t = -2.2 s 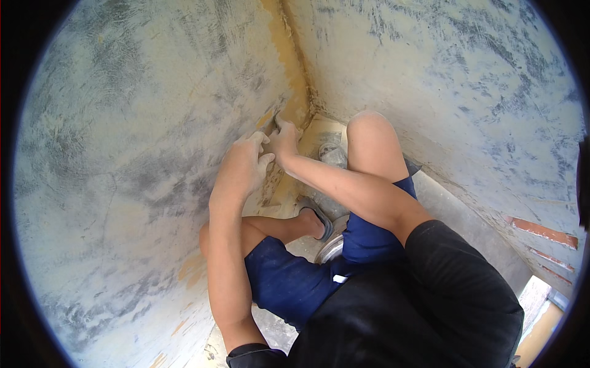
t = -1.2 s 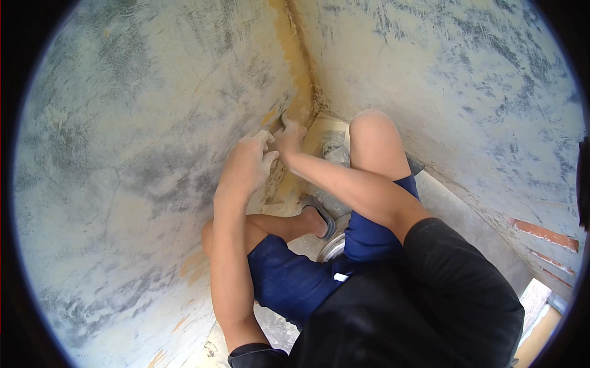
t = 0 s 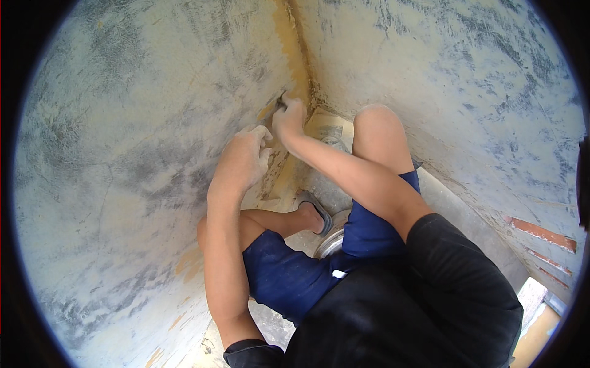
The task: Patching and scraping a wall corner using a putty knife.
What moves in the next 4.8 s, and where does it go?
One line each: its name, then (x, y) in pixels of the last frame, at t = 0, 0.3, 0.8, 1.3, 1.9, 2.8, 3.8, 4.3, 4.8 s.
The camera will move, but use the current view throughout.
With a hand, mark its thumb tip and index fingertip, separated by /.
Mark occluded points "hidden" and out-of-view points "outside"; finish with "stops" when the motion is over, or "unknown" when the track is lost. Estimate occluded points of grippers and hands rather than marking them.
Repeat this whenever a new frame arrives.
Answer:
folded dark gray sandpaper: (280, 101) (284, 94) (278, 98) (269, 123) (270, 120) (283, 108) (299, 123) (280, 123) (269, 130)
left hand: (268, 152)/(266, 137) (259, 147)/(259, 135) (254, 143)/(258, 132) (265, 177)/(261, 165) (261, 179)/(255, 161) (258, 165)/(254, 155) (268, 148)/(253, 145) (277, 165)/(259, 155) (287, 150)/(267, 119)
right hand: (281, 109)/(282, 95) (283, 103)/(284, 89) (282, 104)/(282, 89) (275, 120)/(274, 107) (273, 124)/(273, 111) (283, 114)/(282, 103) (298, 123)/(297, 118) (278, 122)/(275, 121) (270, 127)/(267, 132)

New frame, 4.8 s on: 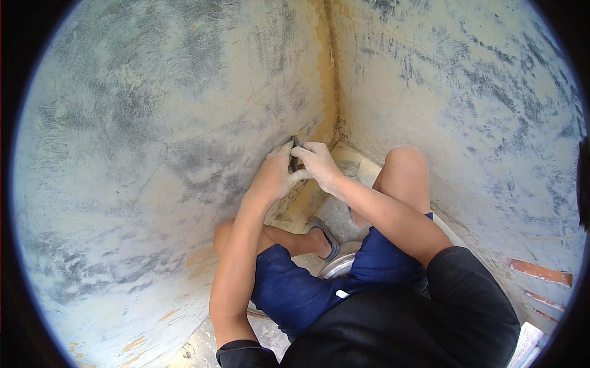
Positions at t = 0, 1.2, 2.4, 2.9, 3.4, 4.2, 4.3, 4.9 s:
left hand: (309, 174)/(295, 144) (294, 152)/(297, 163) (292, 148)/(296, 150) (291, 144)/(298, 145) (291, 148)/(300, 147) (289, 145)/(296, 144) stops
right hand: (296, 152)/(293, 156) (294, 145)/(295, 143) (298, 141)/(299, 142) stops

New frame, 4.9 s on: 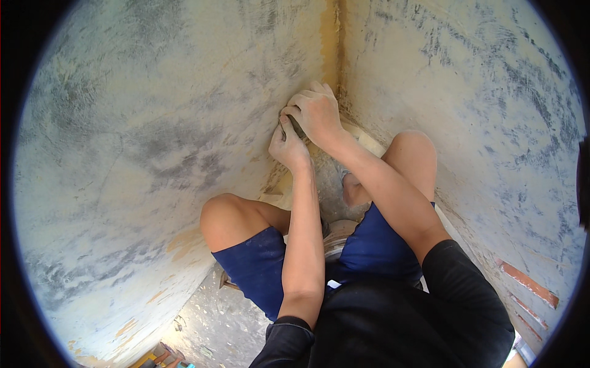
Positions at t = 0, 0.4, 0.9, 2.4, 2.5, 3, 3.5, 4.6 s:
left hand: (282, 117)/(291, 116) (285, 115)/(294, 116) (284, 119)/(294, 118) (284, 116)/(300, 119) (283, 112)/(298, 116) (288, 119)/(298, 124) stops

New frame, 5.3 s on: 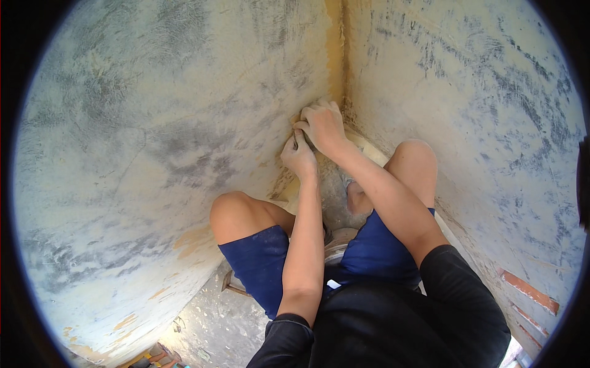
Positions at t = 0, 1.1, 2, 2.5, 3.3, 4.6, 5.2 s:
folded dark gray sandpaper: (305, 138) (326, 131) (330, 135) (318, 141) (312, 132) (315, 126) (307, 126)
left hand: (297, 128)/(306, 136) (319, 141)/(317, 125) (279, 150)/(286, 127) (281, 161)/(287, 137) (289, 174)/(292, 150) (302, 172)/(290, 169) (290, 179)/(271, 174)
right hand: (300, 123)/(306, 118) (323, 110)/(332, 123) (327, 122)/(329, 119) (320, 125)/(320, 125) (312, 126)/(316, 120) (311, 127)/(304, 133) (298, 134)/(308, 126)

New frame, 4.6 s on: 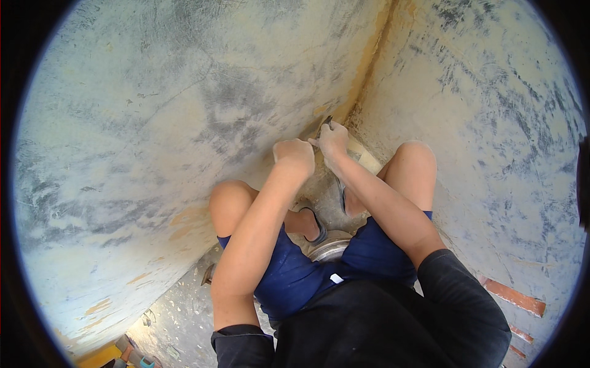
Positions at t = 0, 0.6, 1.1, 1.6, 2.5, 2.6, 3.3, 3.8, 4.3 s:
folded dark gray sandpaper: (326, 123) (318, 123) (313, 124) (312, 122) (312, 119) (309, 121) (303, 124) (314, 117) (318, 118)
left hand: (311, 164)/(298, 160) (300, 168)/(280, 162) (290, 150)/(281, 144) (292, 102)/(302, 81) (284, 110)/(287, 68) (288, 109)/(291, 67) stops
right hand: (322, 124)/(315, 128) (309, 129)/(318, 123) (304, 131)/(316, 117) (300, 124)/(310, 120) (300, 131)/(315, 122) (298, 133)/(316, 119) (298, 137)/(314, 122) (305, 129)/(311, 122) (313, 126)/(317, 119)

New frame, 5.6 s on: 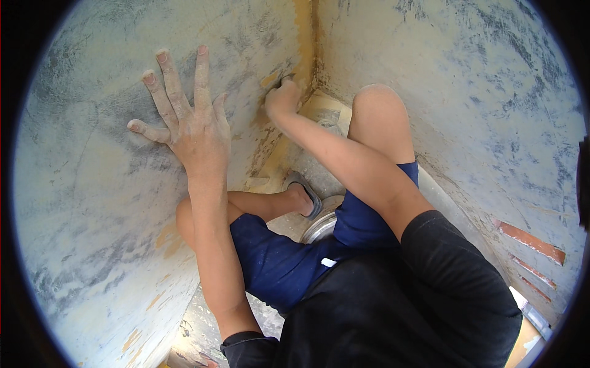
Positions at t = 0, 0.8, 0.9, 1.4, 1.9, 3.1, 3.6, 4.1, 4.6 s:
folded dark gray sandpaper: (283, 81) (268, 95) (278, 88) (277, 88) (263, 101) (264, 101) (285, 86) (275, 96) (275, 75)
right hand: (279, 91)/(281, 84) (268, 103)/(269, 90) (271, 100)/(271, 91) (278, 97)/(282, 81) (268, 110)/(272, 91) (267, 112)/(267, 98) (279, 88)/(279, 89) (279, 80)/(281, 88) (278, 54)/(281, 61)

